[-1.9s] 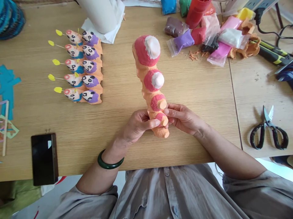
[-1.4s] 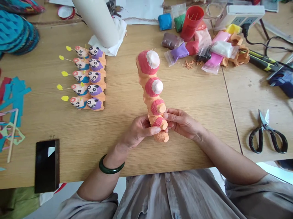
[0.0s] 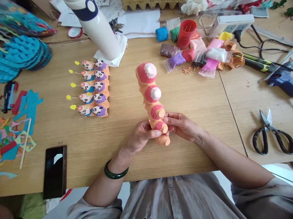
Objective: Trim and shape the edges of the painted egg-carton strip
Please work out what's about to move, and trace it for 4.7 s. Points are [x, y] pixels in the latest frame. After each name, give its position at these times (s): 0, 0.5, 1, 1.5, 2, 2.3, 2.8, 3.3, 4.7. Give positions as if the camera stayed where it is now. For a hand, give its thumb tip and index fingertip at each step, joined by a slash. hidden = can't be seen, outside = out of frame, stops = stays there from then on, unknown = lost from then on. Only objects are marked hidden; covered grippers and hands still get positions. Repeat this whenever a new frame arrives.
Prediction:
left hand: [163, 131]/[165, 130] [159, 127]/[164, 130] [160, 130]/[164, 131] [162, 131]/[163, 130] [163, 130]/[163, 131] [160, 132]/[165, 132] [158, 126]/[163, 131] [162, 129]/[163, 131] [161, 127]/[163, 130]

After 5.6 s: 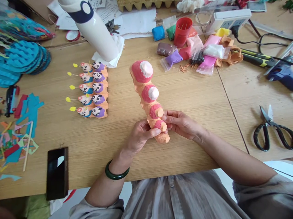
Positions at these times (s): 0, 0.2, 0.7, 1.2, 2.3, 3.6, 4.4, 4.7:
painted orange egg-carton strip: [151, 100] [150, 101] [150, 101] [152, 97] [145, 101] [157, 104] stops
small piece of red clay: hidden hidden hidden hidden hidden [152, 119] [160, 125] [159, 123]
left hand: [162, 130]/[162, 129] [161, 129]/[163, 130] [158, 128]/[161, 132] [156, 125]/[162, 124] [158, 130]/[163, 126] [153, 119]/[152, 116] [158, 126]/[158, 120] [157, 124]/[158, 121]
right hand: [162, 117]/[160, 119] [161, 117]/[160, 119] [161, 118]/[160, 119] [162, 118]/[161, 118] [159, 127]/[162, 123] [166, 116]/[164, 114] [160, 127]/[161, 127] [159, 125]/[161, 127]

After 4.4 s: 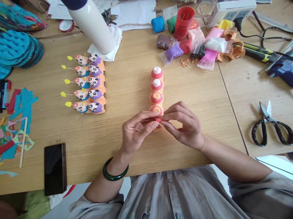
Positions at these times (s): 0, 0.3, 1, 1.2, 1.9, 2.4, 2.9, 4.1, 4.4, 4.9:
painted orange egg-carton strip: [157, 99] [157, 99] [157, 99] [157, 99] [157, 99] [154, 101] [149, 104] [147, 101] stops
small piece of red clay: [159, 120] [158, 118] [155, 121] [154, 115] [168, 101] [170, 101] [169, 104] hidden hidden hidden
left hand: [157, 121]/[158, 115] [156, 120]/[157, 116] [157, 121]/[160, 120] [151, 115]/[152, 115] [146, 109]/[148, 113] [152, 108]/[148, 118] [153, 114]/[146, 120] [154, 120]/[153, 122] [157, 121]/[155, 121] [156, 121]/[156, 120]
right hand: [160, 122]/[161, 122] [159, 120]/[160, 122] [157, 120]/[159, 123] [160, 116]/[162, 120] [165, 106]/[168, 103] [165, 109]/[170, 103] [168, 110]/[168, 107] [167, 118]/[152, 124] [167, 120]/[154, 122] [170, 119]/[156, 121]

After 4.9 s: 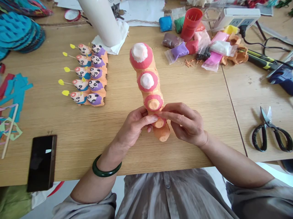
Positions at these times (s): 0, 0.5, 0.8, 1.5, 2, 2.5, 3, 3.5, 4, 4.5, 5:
painted orange egg-carton strip: [151, 93] [144, 92] [144, 92] [141, 96] [140, 96] [138, 99] [140, 95] [138, 96] [136, 98] [134, 100] [140, 94]
left hand: [159, 116]/[158, 115] [153, 112]/[151, 118] [155, 113]/[154, 119] [159, 116]/[158, 119] [160, 117]/[159, 117] [161, 118]/[156, 118] [158, 117]/[157, 118] [162, 119]/[159, 118] [161, 120]/[159, 117] [161, 116]/[157, 108] [157, 117]/[160, 105]
right hand: [173, 116]/[159, 116] [174, 110]/[164, 108] [163, 113]/[162, 121] [161, 116]/[162, 121] [162, 116]/[163, 122] [160, 118]/[161, 123] [163, 115]/[162, 120] [163, 113]/[162, 119] [163, 114]/[163, 120] [160, 116]/[161, 123] [162, 112]/[161, 121]

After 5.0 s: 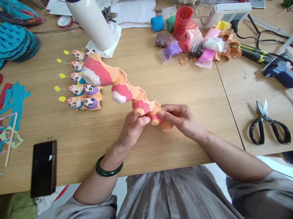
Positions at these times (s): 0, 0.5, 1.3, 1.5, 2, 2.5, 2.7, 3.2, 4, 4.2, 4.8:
painted orange egg-carton strip: [132, 96] [132, 96] [130, 97] [132, 96] [130, 101] [136, 95] [136, 96] [138, 96] [144, 92] [143, 93] [142, 95]
left hand: [151, 117]/[155, 105] [154, 115]/[151, 114] [155, 115]/[145, 120] [151, 113]/[149, 118] [157, 118]/[154, 113] [152, 115]/[152, 117] [155, 117]/[154, 116] [156, 118]/[153, 119] [152, 115]/[152, 119] [156, 116]/[154, 117] [156, 112]/[149, 121]

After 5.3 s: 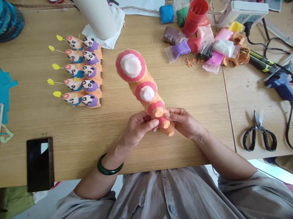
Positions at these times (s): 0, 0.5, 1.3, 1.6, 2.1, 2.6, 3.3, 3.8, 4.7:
painted orange egg-carton strip: [149, 97] [144, 98] [149, 103] [151, 104] [154, 100] [153, 98] [155, 97] [156, 95] [152, 100]
left hand: [160, 120]/[157, 122] [156, 117]/[147, 123] [155, 115]/[155, 117] [157, 115]/[158, 115] [153, 110]/[153, 114] [156, 113]/[153, 118] [152, 107]/[147, 115] [149, 107]/[150, 112] [151, 107]/[150, 117]
right hand: [164, 114]/[163, 123] [166, 109]/[163, 119] [168, 107]/[167, 112] [168, 105]/[167, 113] [171, 101]/[169, 108] [168, 103]/[167, 109] [167, 105]/[167, 110] [168, 104]/[165, 108] [167, 108]/[167, 112]

